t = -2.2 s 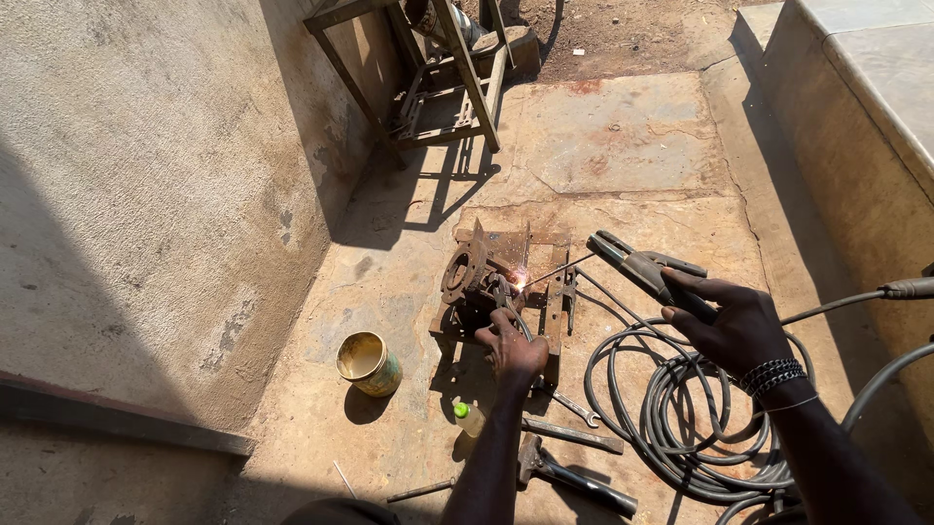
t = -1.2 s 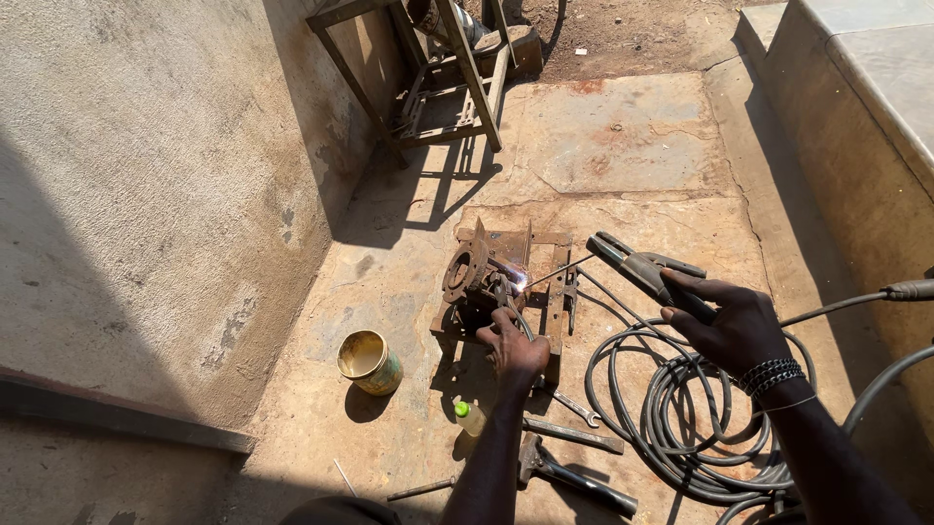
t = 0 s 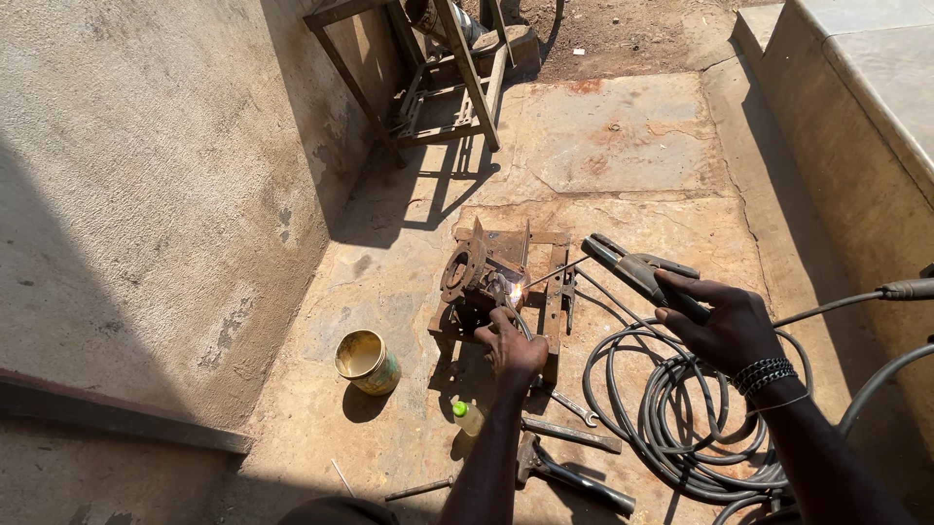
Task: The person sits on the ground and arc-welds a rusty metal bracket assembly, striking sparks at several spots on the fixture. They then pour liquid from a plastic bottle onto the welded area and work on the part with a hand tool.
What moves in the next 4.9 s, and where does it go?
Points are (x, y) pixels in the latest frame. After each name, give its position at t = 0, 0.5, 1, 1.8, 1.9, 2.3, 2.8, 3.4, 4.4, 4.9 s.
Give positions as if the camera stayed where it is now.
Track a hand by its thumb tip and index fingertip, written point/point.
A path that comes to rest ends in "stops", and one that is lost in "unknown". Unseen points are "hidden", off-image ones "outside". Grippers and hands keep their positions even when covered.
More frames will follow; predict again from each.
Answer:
welding electrode holder with rod: (642, 276) (642, 274) (642, 274) (642, 274) (642, 274) (640, 276) (641, 276) (638, 274) (681, 253) (686, 247)
left hand: (536, 341)/(505, 314) (537, 344)/(506, 315) (536, 341)/(506, 314) (537, 344)/(508, 316) (537, 343)/(507, 316) (537, 344)/(508, 316) (537, 343)/(509, 315) (537, 346)/(508, 316) (540, 331)/(517, 324) (513, 356)/(502, 331)
right hand: (658, 317)/(660, 273) (657, 315)/(660, 272) (656, 315)/(659, 272) (657, 315)/(660, 272) (656, 315)/(659, 272) (654, 317)/(658, 273) (654, 318)/(658, 273) (651, 315)/(655, 271) (698, 294)/(705, 251) (703, 289)/(713, 244)

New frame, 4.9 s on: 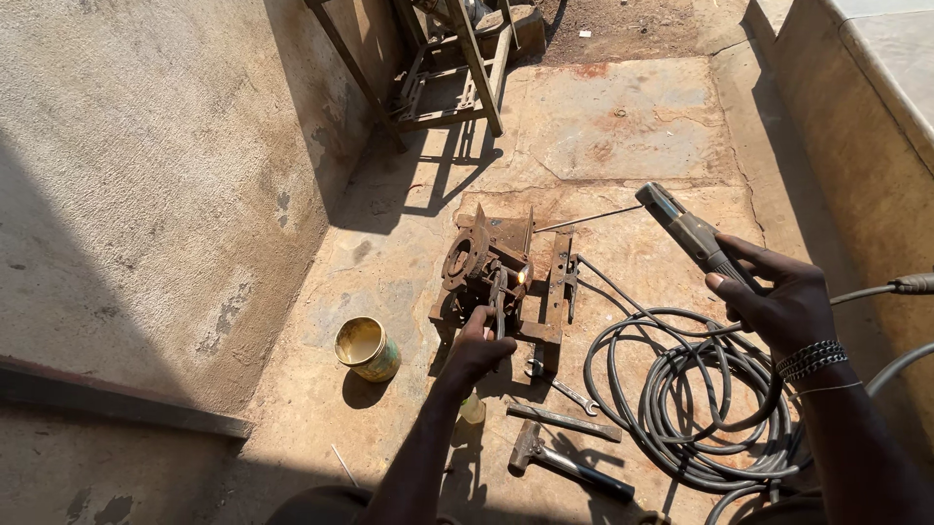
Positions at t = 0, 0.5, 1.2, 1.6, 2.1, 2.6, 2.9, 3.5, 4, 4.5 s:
welding electrode holder with rod: (696, 238) (668, 229) (656, 230) (729, 209) (700, 255) (681, 257) (676, 268) (675, 328) (658, 328) (691, 288)
red-handled pliers: (499, 300) (551, 478) (568, 498) (556, 496) (541, 493) stops
left hand: (514, 345)/(504, 320) (546, 520)/(536, 466) (556, 519)/(564, 482) outside/(504, 486) outside/(309, 480) (200, 492)/(262, 419) (242, 403)/(285, 357) (387, 312)/(381, 296) (474, 289)/(467, 269) (487, 254)/(478, 270)
right hand: (712, 282)/(724, 235) (686, 273)/(694, 226) (673, 273)/(682, 228) (712, 272)/(730, 241) (687, 307)/(694, 290) (673, 307)/(676, 292) (674, 323)/(679, 289) (691, 370)/(699, 312) (677, 370)/(684, 313) (696, 334)/(718, 280)

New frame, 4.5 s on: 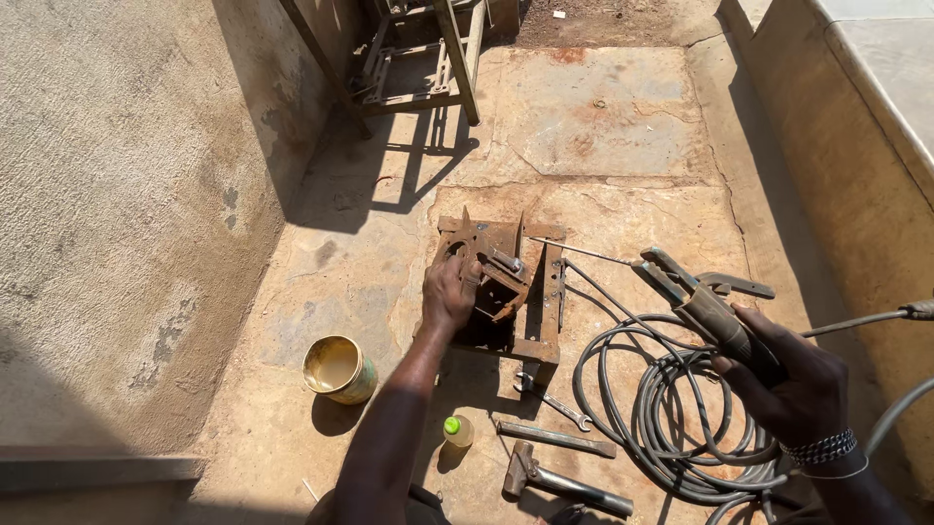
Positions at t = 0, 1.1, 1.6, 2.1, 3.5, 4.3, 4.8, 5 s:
welding electrode holder with rod: (712, 315) (694, 327) (676, 339) (683, 340) (605, 329) stops
rusty flanged metal bracket assembly: (486, 274) (492, 283) (485, 293) (496, 294) (486, 296) stops
left hand: (475, 264)/(463, 280) (491, 251)/(478, 281) (457, 244)/(459, 276) (472, 246)/(471, 280) (442, 324)/(436, 305) (448, 328)/(443, 312) (450, 326)/(440, 303) (449, 325)/(439, 302)
right hand: (718, 364)/(742, 308) (704, 375)/(724, 317) (697, 384)/(704, 323) (701, 381)/(708, 324) (626, 372)/(621, 324) stops

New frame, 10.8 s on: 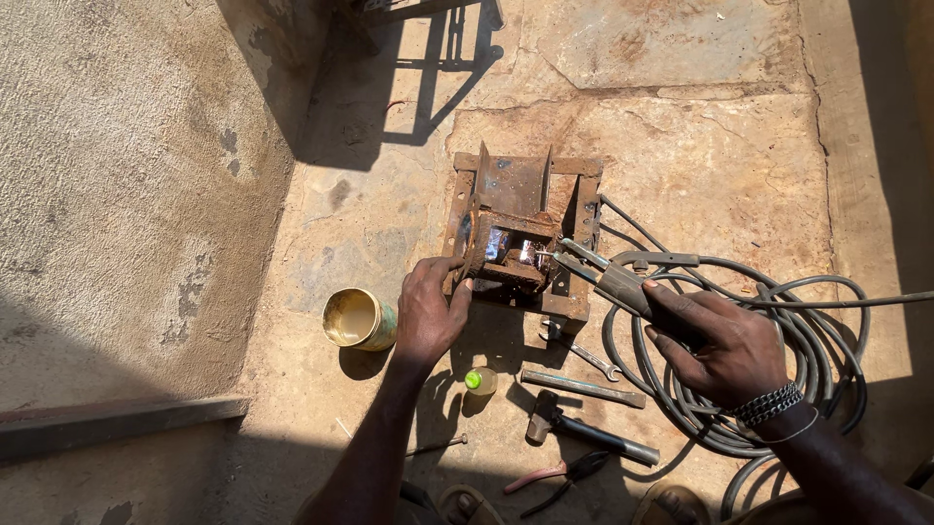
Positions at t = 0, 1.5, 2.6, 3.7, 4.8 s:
welding electrode holder with rod: (623, 287) (622, 286) (622, 285) (663, 275) (694, 265)
left hand: (466, 284)/(456, 260) (465, 284)/(456, 260) (465, 285)/(457, 259) (455, 261)/(447, 249) (465, 249)/(457, 230)
right hand: (651, 336)/(649, 284) (649, 334)/(649, 282) (648, 333)/(649, 279) (686, 326)/(694, 268) (703, 316)/(734, 274)

